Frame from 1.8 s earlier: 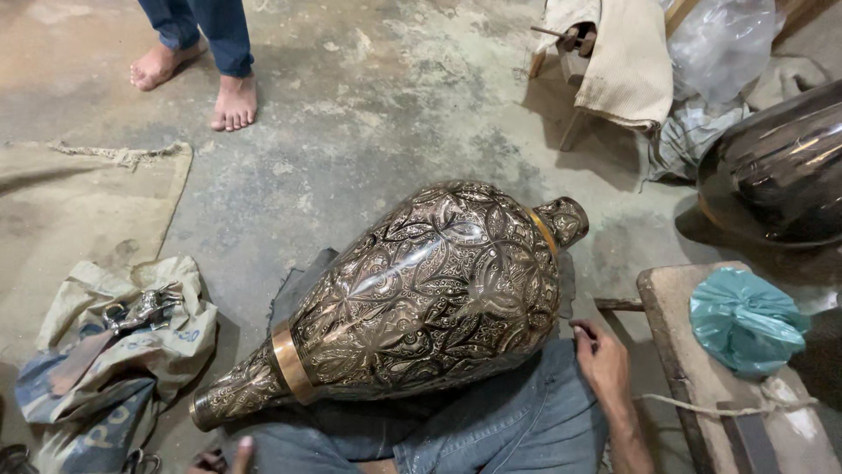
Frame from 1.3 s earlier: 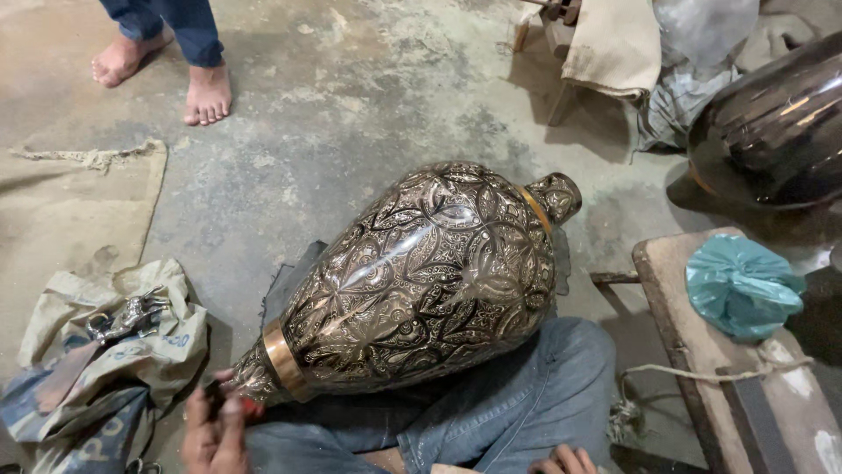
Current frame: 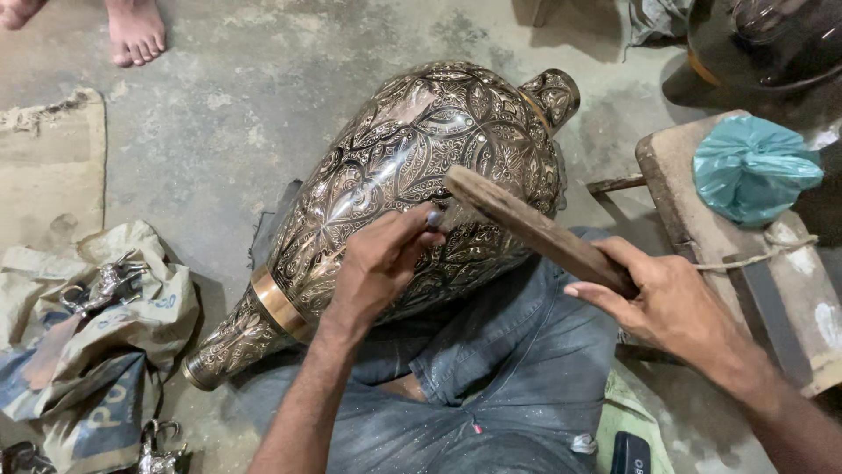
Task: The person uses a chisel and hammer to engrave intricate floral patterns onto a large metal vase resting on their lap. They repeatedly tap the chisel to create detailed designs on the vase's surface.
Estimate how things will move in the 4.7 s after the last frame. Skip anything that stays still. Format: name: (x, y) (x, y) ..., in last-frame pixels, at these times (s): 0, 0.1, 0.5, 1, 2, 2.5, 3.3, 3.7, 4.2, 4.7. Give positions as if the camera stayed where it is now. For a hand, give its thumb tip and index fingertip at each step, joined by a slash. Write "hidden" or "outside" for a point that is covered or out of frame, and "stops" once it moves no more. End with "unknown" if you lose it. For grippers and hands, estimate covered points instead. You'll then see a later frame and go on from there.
small metal chisel: (433, 221) (438, 228) (437, 222) (432, 226) (437, 223) (439, 222) (438, 223) (444, 224) (452, 226) (459, 227)
wooden mallet stick: (542, 233) (538, 233) (523, 207) (500, 222) (491, 227) (499, 206) (503, 219) (498, 223) (521, 231) (563, 233)
left hand: (436, 239)/(440, 208) (435, 239)/(439, 208) (436, 239)/(439, 206) (435, 239)/(440, 210) (434, 238)/(441, 218) (430, 238)/(442, 214) (434, 238)/(443, 217) (430, 237)/(448, 213) (441, 243)/(461, 218) (431, 239)/(464, 216)
right hand: (572, 295)/(588, 252) (576, 288)/(590, 247) (577, 273)/(590, 236) (570, 265)/(584, 244) (549, 269)/(563, 244) (539, 266)/(555, 247) (546, 275)/(565, 257) (561, 264)/(564, 237) (592, 258)/(590, 223) (623, 269)/(621, 234)

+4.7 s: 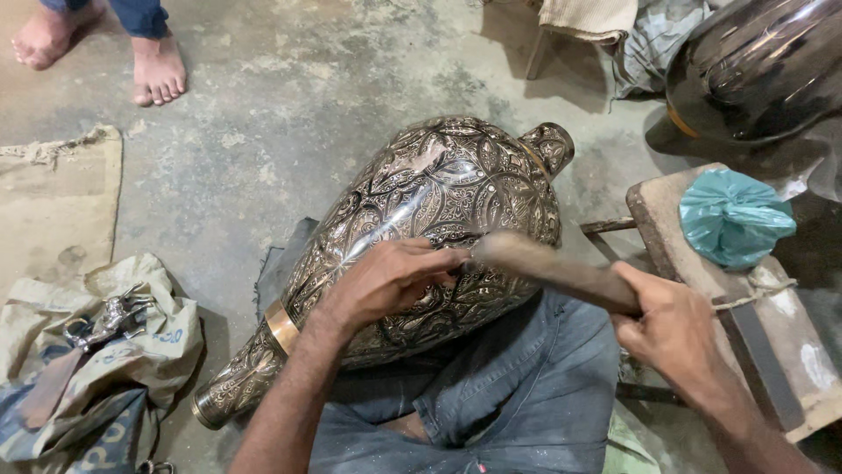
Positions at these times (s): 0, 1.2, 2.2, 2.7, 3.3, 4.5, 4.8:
small metal chisel: (462, 267) (448, 265) hidden hidden (461, 264) (445, 266) (426, 274)
wooden mallet stick: (559, 274) (518, 243) (523, 263) (537, 266) (554, 272) (558, 249) (525, 243)
left hand: (435, 278)/(467, 257) (434, 276)/(448, 250) (433, 276)/(451, 255) (443, 274)/(455, 253) (441, 272)/(467, 252) (436, 282)/(448, 253) (436, 279)/(438, 263)
right hand: (617, 310)/(613, 277) (565, 300)/(576, 278) (590, 287)/(590, 264) (610, 287)/(608, 264) (620, 288)/(610, 271) (559, 328)/(580, 302) (556, 324)/(571, 276)

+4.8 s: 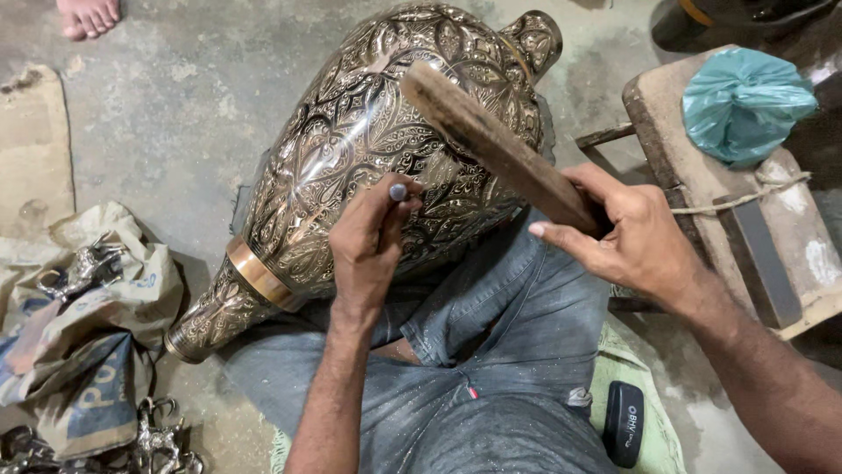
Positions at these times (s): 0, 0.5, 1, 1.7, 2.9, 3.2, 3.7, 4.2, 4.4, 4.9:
small metal chisel: (399, 194) (381, 216) (387, 257) (391, 259) (388, 254) (390, 261) (387, 254) (389, 255) (390, 260) (322, 251)
wooden mallet stick: (505, 150) (487, 166) (327, 222) (401, 236) (410, 216) (366, 234) (409, 216) (433, 208) (431, 214) (463, 160)
left hand: (410, 199)/(409, 179) (400, 209)/(371, 195) (388, 219)/(367, 209) (406, 212)/(383, 205) (389, 220)/(377, 206) (390, 225)/(378, 208) (392, 224)/(379, 206) (393, 230)/(385, 211) (392, 232)/(379, 211) (339, 236)/(323, 233)
right hand: (540, 235)/(556, 184) (561, 207)/(562, 162) (516, 212)/(499, 170) (537, 191)/(533, 181) (537, 174)/(545, 163) (541, 183)/(540, 162) (541, 156)/(548, 154) (553, 147)/(558, 139) (535, 141)/(552, 138) (582, 163)/(582, 141)

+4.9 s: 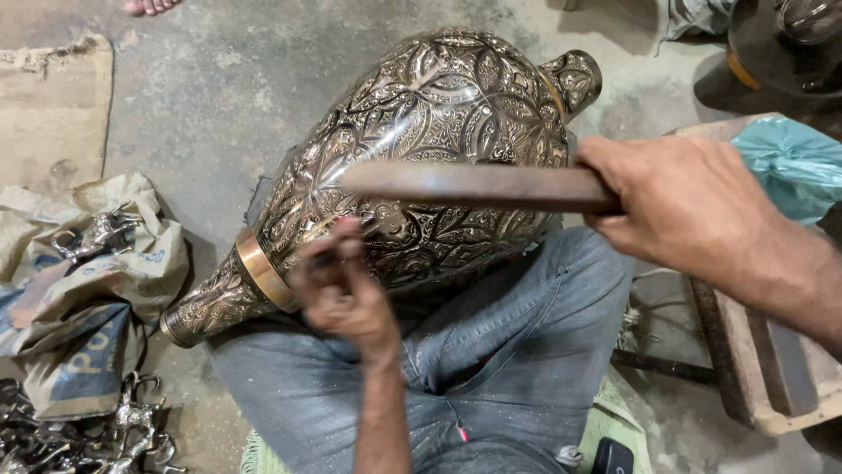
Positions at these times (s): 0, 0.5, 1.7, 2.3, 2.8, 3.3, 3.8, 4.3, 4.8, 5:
small metal chisel: (329, 257) (314, 197) (412, 193) (410, 219) (419, 191) (425, 188) (435, 183) (441, 182) (415, 189) (417, 193)
wooden mallet stick: (484, 187) (581, 200) (428, 41) (433, 166) (423, 143) (448, 143) (473, 124) (481, 142) (526, 150) (521, 153)
left hand: (348, 244)/(333, 239) (338, 201)/(326, 188) (429, 194)/(423, 184) (419, 206)/(421, 198) (429, 198)/(430, 202) (433, 195)/(435, 189) (429, 202)/(437, 196) (431, 201)/(441, 183) (426, 202)/(418, 167) (432, 202)/(422, 169)
right hand: (605, 209)/(609, 188) (607, 263)/(632, 231) (534, 131)/(528, 112) (568, 121)/(558, 104) (562, 128)/(555, 119) (573, 139)/(574, 123) (596, 138)/(570, 113) (588, 147)/(568, 117) (612, 188)/(613, 146) (619, 181)/(632, 156)

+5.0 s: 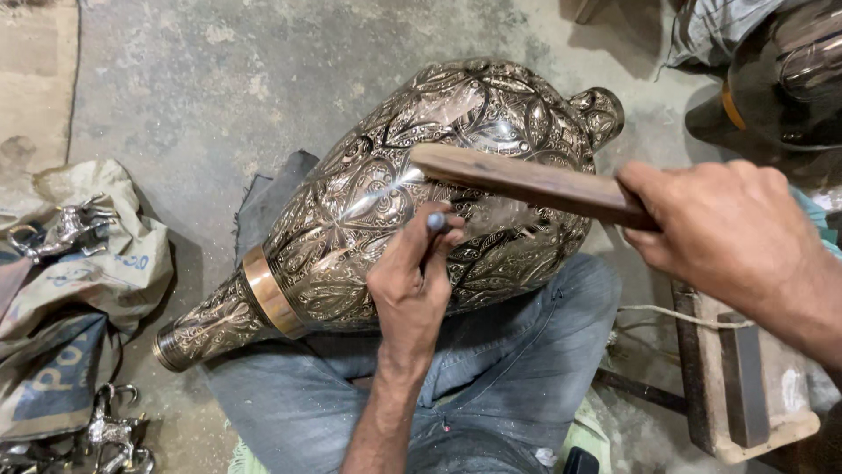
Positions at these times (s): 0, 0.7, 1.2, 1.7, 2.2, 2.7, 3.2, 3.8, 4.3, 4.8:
small metal chisel: (435, 224) (422, 225) (421, 254) (422, 253) (434, 242) (446, 231) (459, 219) (461, 223) (443, 218) (432, 237)
wooden mallet stick: (537, 186) (422, 152) (449, 214) (447, 210) (461, 204) (471, 205) (500, 151) (655, 139) (555, 184) (428, 169)
left hand: (449, 232)/(444, 202) (440, 236)/(438, 227) (437, 234)/(436, 228) (438, 233)/(441, 227) (435, 234)/(442, 229) (441, 229)/(453, 215) (441, 239)/(459, 220) (426, 252)/(459, 210) (461, 230)/(457, 203) (453, 234)/(441, 215)
right hand: (631, 229)/(645, 205) (609, 207)/(598, 187) (604, 202)/(588, 190) (602, 193)/(578, 184) (591, 178)/(589, 174) (597, 192)/(586, 174) (612, 204)/(597, 190) (598, 215)/(602, 210) (639, 256)/(651, 221) (588, 233)/(611, 203)

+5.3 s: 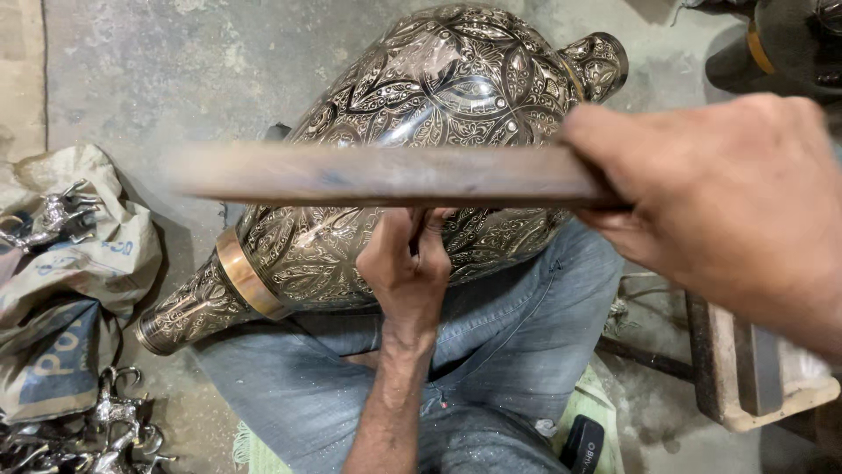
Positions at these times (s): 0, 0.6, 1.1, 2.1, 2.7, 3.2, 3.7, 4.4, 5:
small metal chisel: (418, 226) (423, 223) (437, 197) (469, 189) (464, 194) (468, 192) (465, 204) (237, 144) (431, 147)
wooden mallet stick: (401, 176) (413, 171) (418, 145) (578, 155) (551, 178) (516, 163) (559, 179) (721, 202) (620, 175)
left hand: (432, 209)/(427, 191) (436, 204)/(438, 190) (446, 202)/(441, 186) (452, 207)/(468, 171) (449, 211)/(463, 176) (460, 210)/(470, 184) (455, 209)/(465, 188) (263, 154)/(245, 135) (451, 166)/(451, 138)
right hand: (563, 195)/(593, 170) (580, 205)/(602, 172) (580, 218)/(597, 171) (647, 239)/(660, 209) (627, 223)/(628, 201) (616, 211)/(623, 187) (675, 209)/(659, 166) (623, 254)/(643, 254) (595, 253)/(599, 243)

